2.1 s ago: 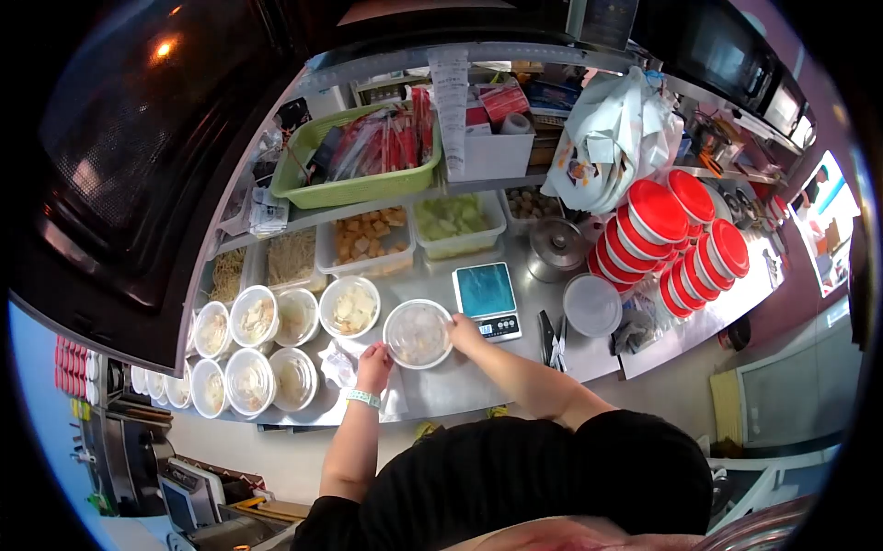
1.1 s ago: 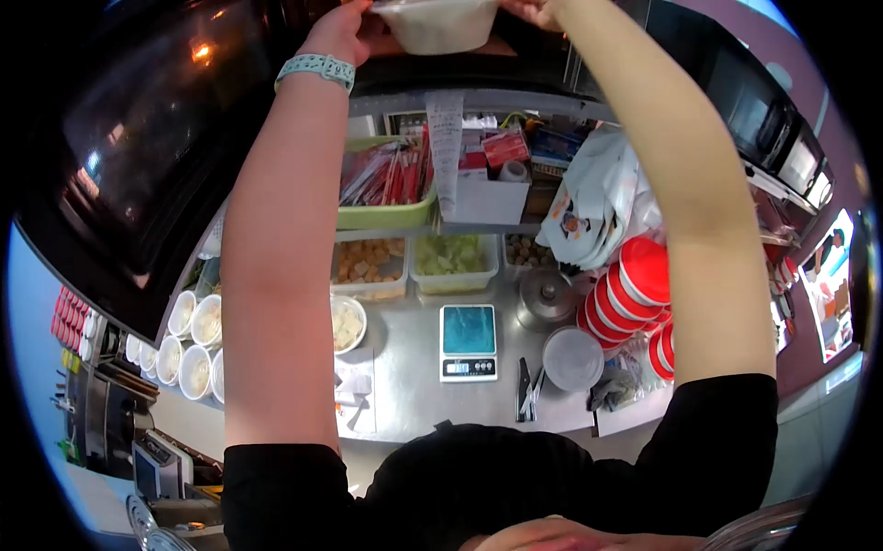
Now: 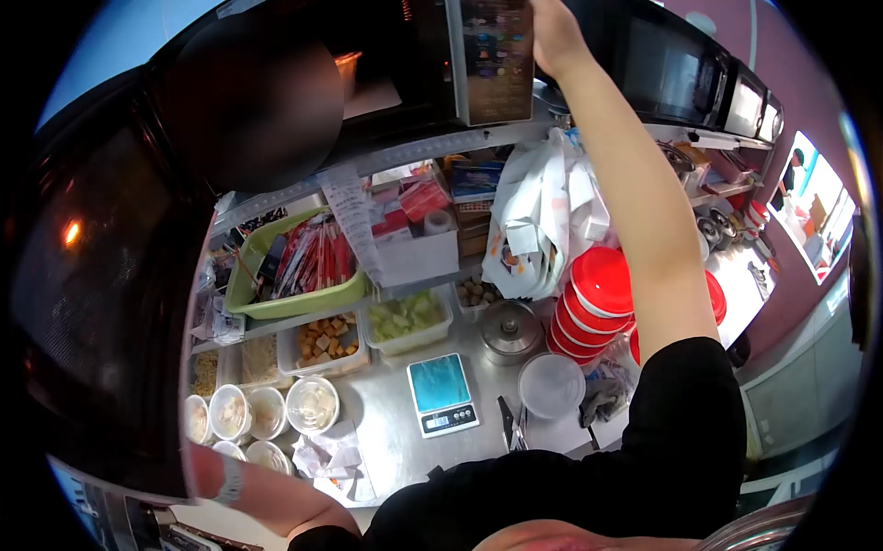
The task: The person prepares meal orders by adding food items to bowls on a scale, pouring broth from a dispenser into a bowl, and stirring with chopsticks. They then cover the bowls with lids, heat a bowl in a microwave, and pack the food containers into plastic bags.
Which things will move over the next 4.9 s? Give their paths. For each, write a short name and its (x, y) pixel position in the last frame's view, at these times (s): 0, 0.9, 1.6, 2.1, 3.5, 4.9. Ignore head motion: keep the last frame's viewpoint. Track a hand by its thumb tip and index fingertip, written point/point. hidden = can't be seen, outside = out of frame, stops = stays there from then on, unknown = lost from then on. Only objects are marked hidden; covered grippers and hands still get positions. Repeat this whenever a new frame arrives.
black microwave door: (110, 296) (293, 83) (293, 116) hidden hidden hidden
white plastic bag with red print: (331, 459) hidden hidden hidden (336, 455) (393, 450)
left hand: (125, 473)/(84, 415) (455, 126)/(434, 47) (452, 120)/(447, 53) (460, 244)/(454, 187) (318, 467)/(313, 468) (366, 475)/(351, 474)
right hand: outside outside (511, 109)/(519, 62) (537, 147)/(560, 111) (427, 362)/(418, 345) (380, 482)/(388, 466)

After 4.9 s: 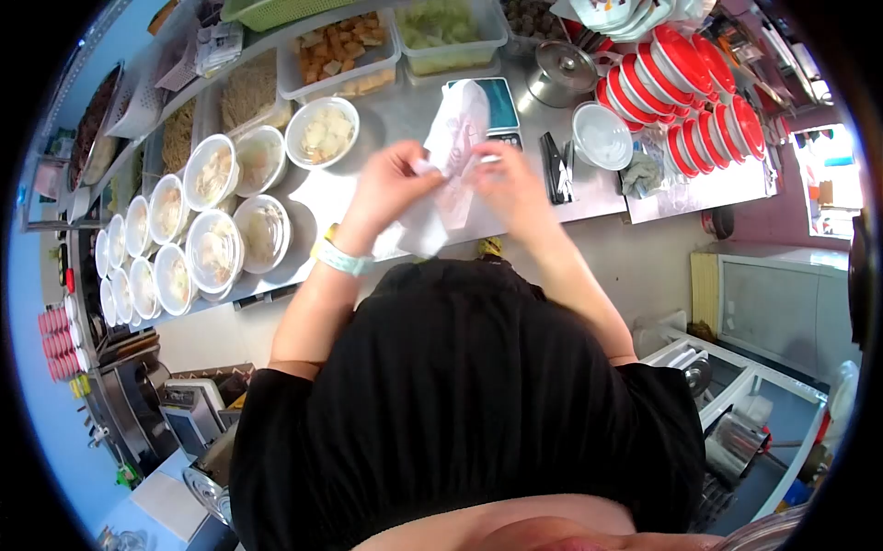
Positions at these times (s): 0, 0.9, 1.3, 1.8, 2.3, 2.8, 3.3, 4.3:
white plastic bag with red print: (444, 165) (388, 185) (424, 185) (419, 290) (387, 425) (392, 381) (451, 183) (384, 169)
left hand: (437, 177)/(418, 175) (351, 179)/(349, 175) (374, 205)/(372, 184) (369, 314)/(379, 292) (432, 433)/(430, 434) (431, 398)/(424, 396) (367, 243)/(349, 237) (379, 201)/(378, 192)
right hand: (469, 180)/(479, 157) (440, 185)/(450, 142) (484, 162)/(477, 141) (464, 238)/(460, 236) (424, 384)/(403, 384) (433, 312)/(424, 310) (496, 135)/(482, 115) (418, 196)/(419, 196)

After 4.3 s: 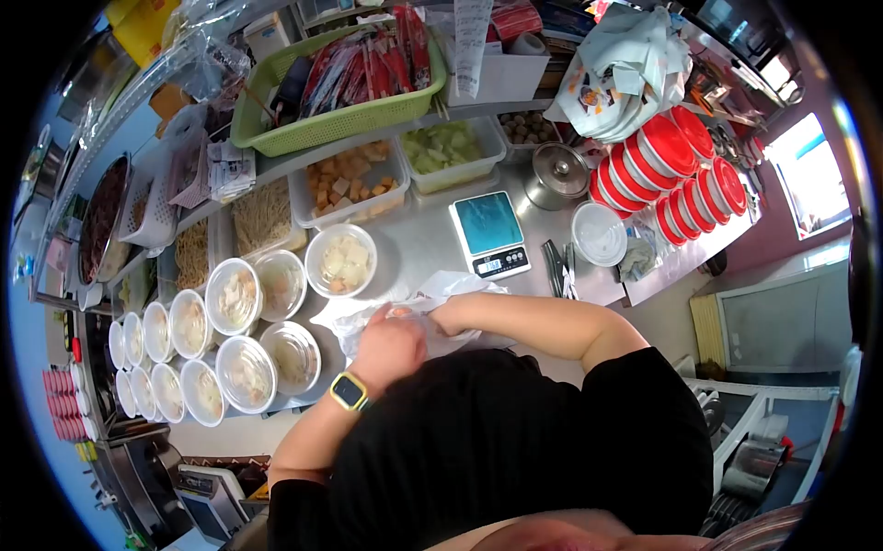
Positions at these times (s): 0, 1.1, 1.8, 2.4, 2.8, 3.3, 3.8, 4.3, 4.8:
white plastic bag with red print: (414, 314) (425, 280) (432, 268) (416, 284) stops
white rectangular food box: hidden hidden hidden outside outside outside outside outside (506, 481)
left hand: (412, 343)/(410, 335) (407, 335)/(410, 299) (406, 326)/(402, 314) outside outside (690, 546)/(691, 548) outside outside outside
right hand: (440, 324)/(440, 322) (454, 285)/(418, 266) (446, 273)/(433, 268) (461, 473)/(457, 480) outside outside outside outside (529, 469)/(497, 454)

